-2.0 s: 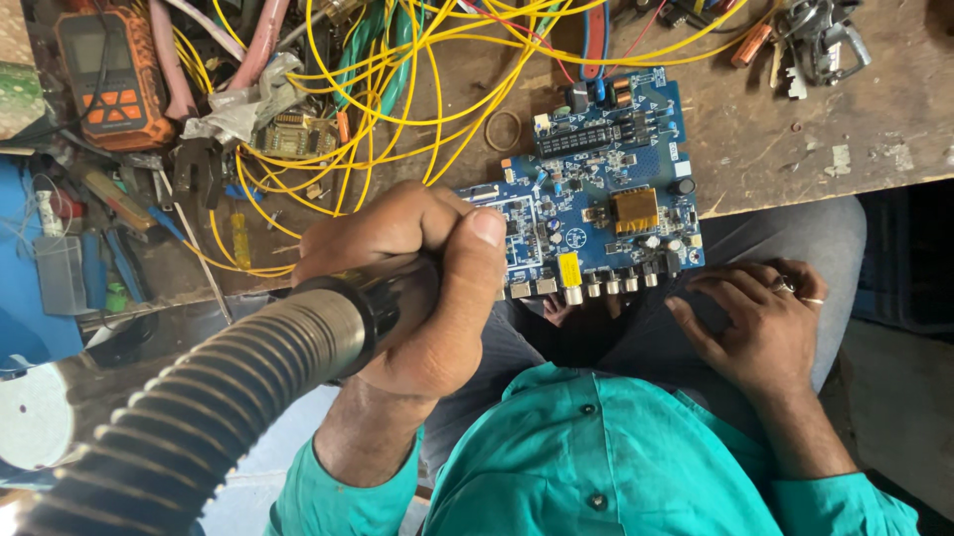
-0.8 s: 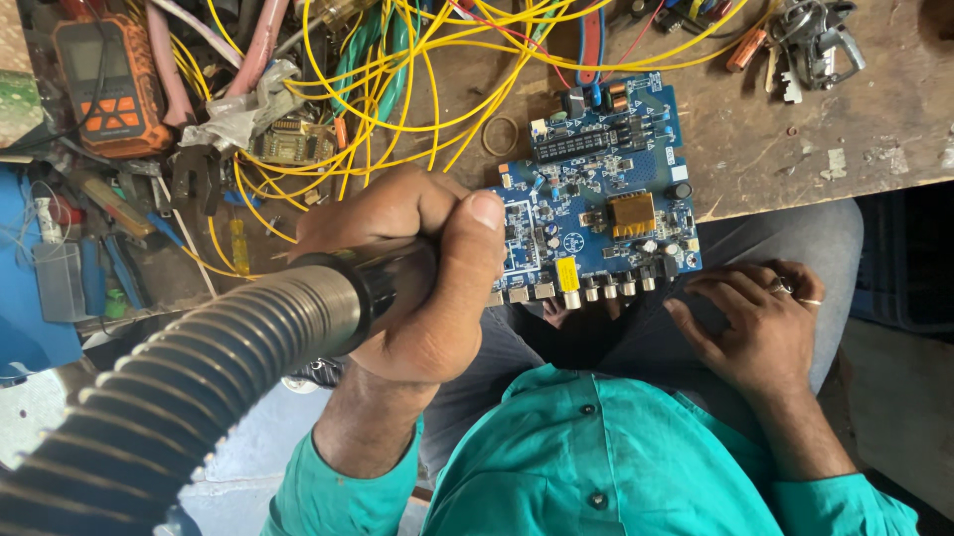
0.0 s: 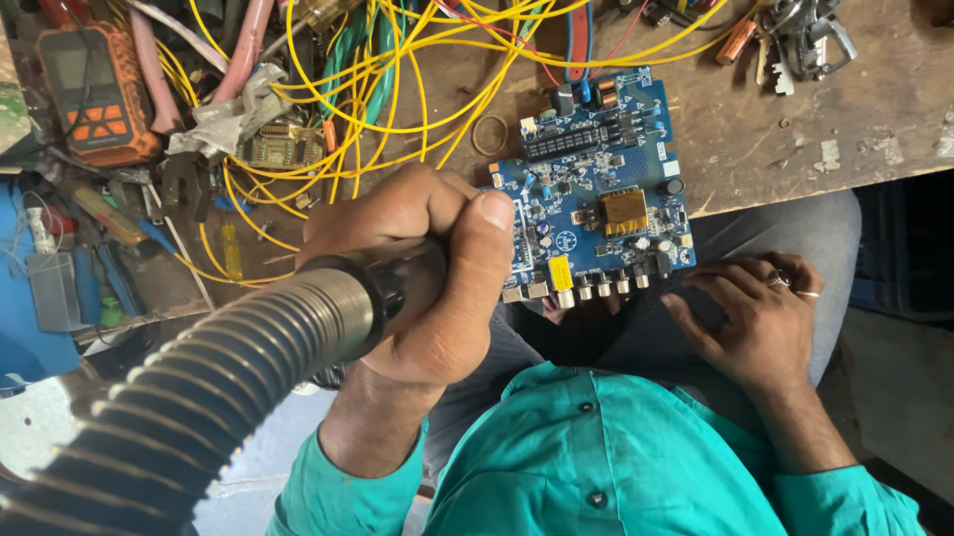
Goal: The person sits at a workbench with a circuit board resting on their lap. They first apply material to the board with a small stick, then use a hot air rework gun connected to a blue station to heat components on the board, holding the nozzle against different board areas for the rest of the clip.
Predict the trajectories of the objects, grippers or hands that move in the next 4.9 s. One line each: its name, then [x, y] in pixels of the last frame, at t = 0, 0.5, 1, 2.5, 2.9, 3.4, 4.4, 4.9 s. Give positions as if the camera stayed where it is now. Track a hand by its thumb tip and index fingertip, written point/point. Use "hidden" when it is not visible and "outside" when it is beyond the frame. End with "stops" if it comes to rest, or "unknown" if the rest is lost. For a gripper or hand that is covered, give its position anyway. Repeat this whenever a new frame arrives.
black hot air gun with ribbed hose: [389, 290] [388, 313] [363, 322] [377, 287] [388, 299] [387, 321] [351, 307] [365, 293]
left hand: [497, 190]/[467, 245] [495, 209]/[464, 270] [473, 220]/[449, 275] [486, 191]/[465, 246] [498, 198]/[466, 254] [492, 216]/[465, 273] [459, 204]/[437, 263] [471, 194]/[445, 252]

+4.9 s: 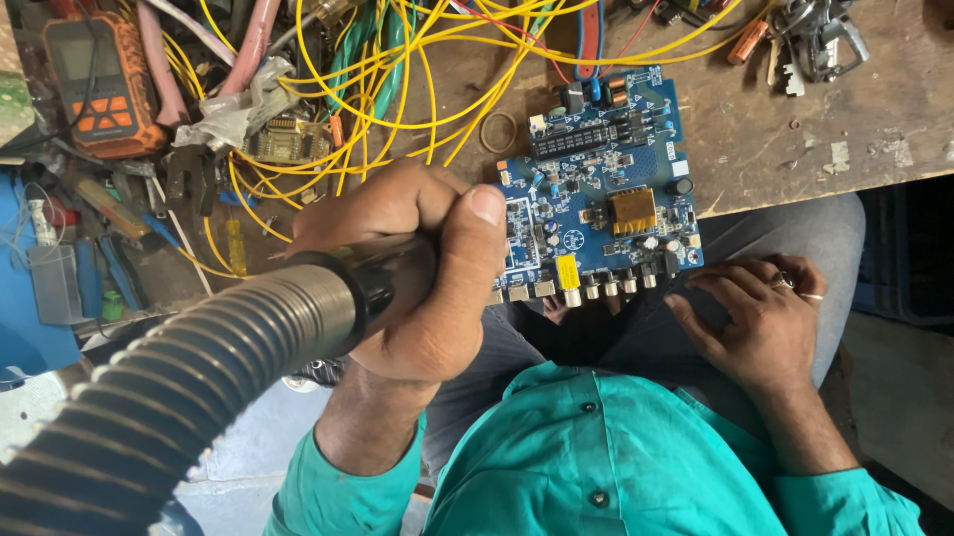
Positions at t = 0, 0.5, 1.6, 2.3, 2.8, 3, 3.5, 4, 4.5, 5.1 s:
black hot air gun with ribbed hose: [376, 287] [398, 289] [370, 315] [362, 293] [388, 282] [394, 279] [414, 290] [403, 309] [386, 313] [367, 299]
left hand: [484, 188]/[457, 247] [510, 189]/[478, 243] [477, 214]/[455, 281] [471, 193]/[447, 255] [496, 186]/[467, 243] [504, 179]/[475, 235] [515, 193]/[484, 253] [510, 208]/[478, 267] [493, 212]/[464, 268] [473, 205]/[449, 266]

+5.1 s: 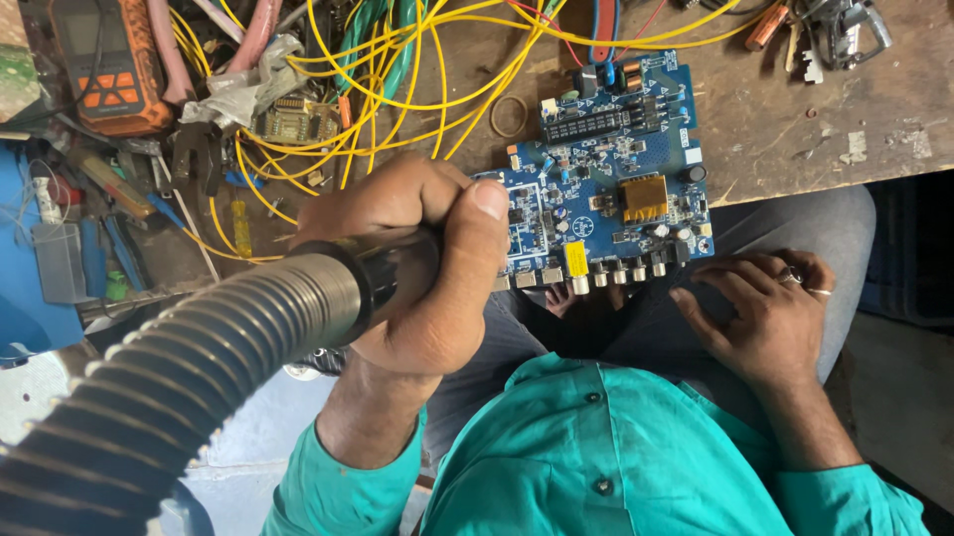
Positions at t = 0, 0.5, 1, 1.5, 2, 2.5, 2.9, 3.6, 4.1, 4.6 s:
black hot air gun with ribbed hose: [379, 277] [382, 262] [406, 253] [421, 267] [415, 286] [383, 288] [373, 269] [402, 252] [413, 264] [413, 278]
left hand: [487, 184]/[461, 246] [496, 167]/[465, 229] [514, 160]/[484, 217] [526, 170]/[494, 227] [524, 183]/[490, 244] [495, 187]/[468, 250] [484, 175]/[459, 233] [511, 158]/[480, 216] [519, 166]/[483, 222] [517, 180]/[483, 242]

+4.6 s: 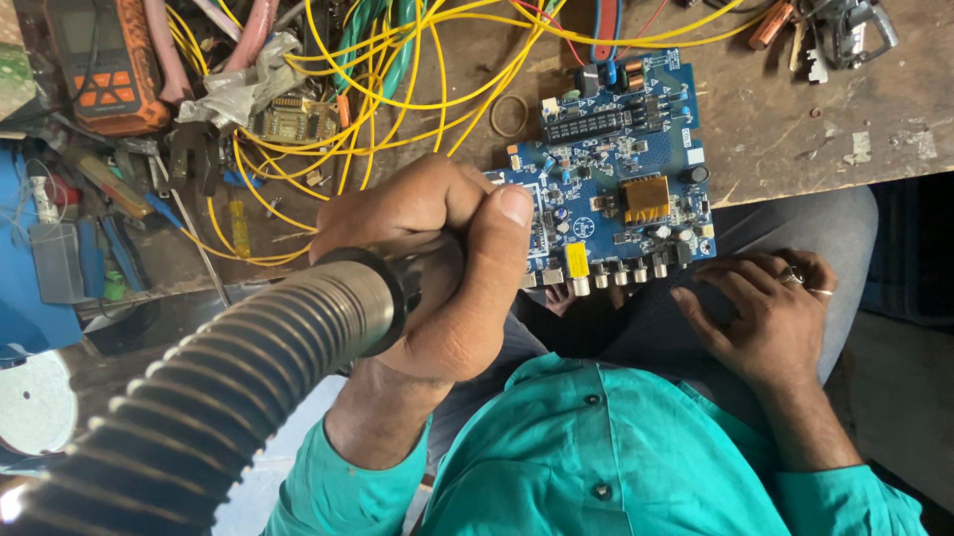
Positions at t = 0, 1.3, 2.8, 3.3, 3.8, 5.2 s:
black hot air gun with ribbed hose: [410, 283] [406, 274] [409, 276] [387, 274] [395, 297] [385, 281]
left hand: [516, 184]/[481, 247] [516, 176]/[480, 233] [516, 175]/[480, 232] [502, 175]/[466, 235] [502, 192]/[469, 251] [497, 181]/[467, 238]

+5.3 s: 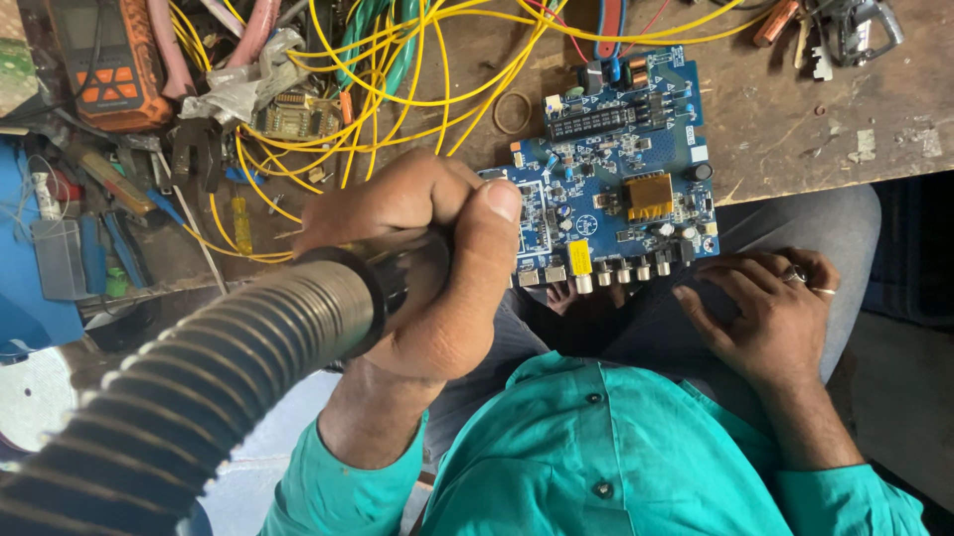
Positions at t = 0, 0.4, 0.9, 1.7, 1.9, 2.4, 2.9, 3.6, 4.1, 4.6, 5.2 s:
black hot air gun with ribbed hose: [391, 280] [408, 289] [413, 264] [386, 277] [392, 286] [407, 294] [414, 270] [387, 268] [395, 295] [418, 291] [416, 257]
left hand: [501, 182]/[471, 239] [520, 185]/[481, 245] [521, 170]/[489, 224] [500, 178]/[465, 236] [506, 182]/[469, 240] [517, 188]/[481, 249] [523, 169]/[486, 226] [502, 169]/[466, 227] [505, 188]/[473, 247] [529, 182]/[493, 246] [528, 161]/[491, 219]

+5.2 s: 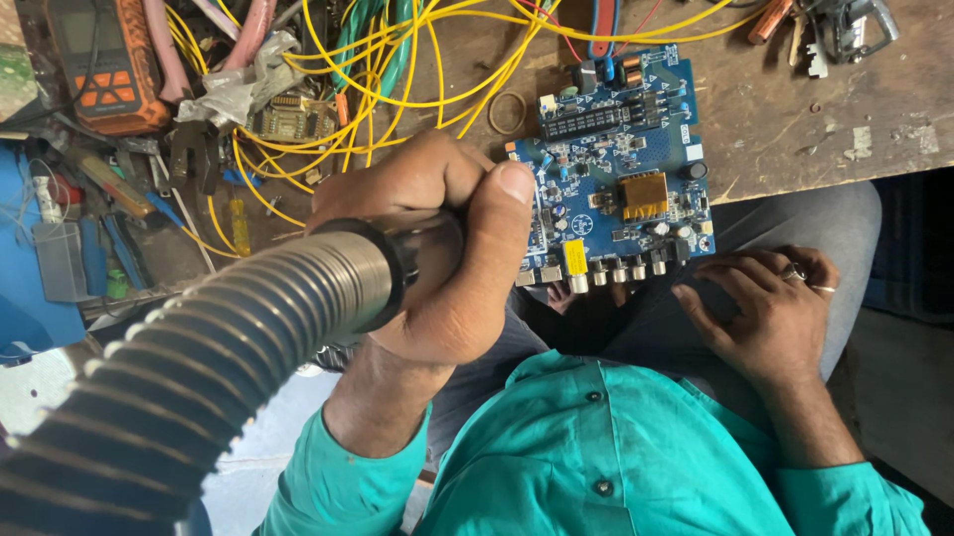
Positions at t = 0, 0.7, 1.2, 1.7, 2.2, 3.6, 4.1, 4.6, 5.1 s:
black hot air gun with ribbed hose: [405, 259] [381, 268] [390, 291] [405, 294] [413, 288] [390, 294] [378, 274] [380, 259] [406, 253]
left hand: [516, 163]/[481, 220] [488, 167]/[458, 232] [498, 186]/[466, 247] [509, 189]/[476, 250] [521, 185]/[488, 245] [498, 191]/[468, 248] [484, 176]/[456, 238] [491, 162]/[461, 227] [511, 160]/[478, 223]

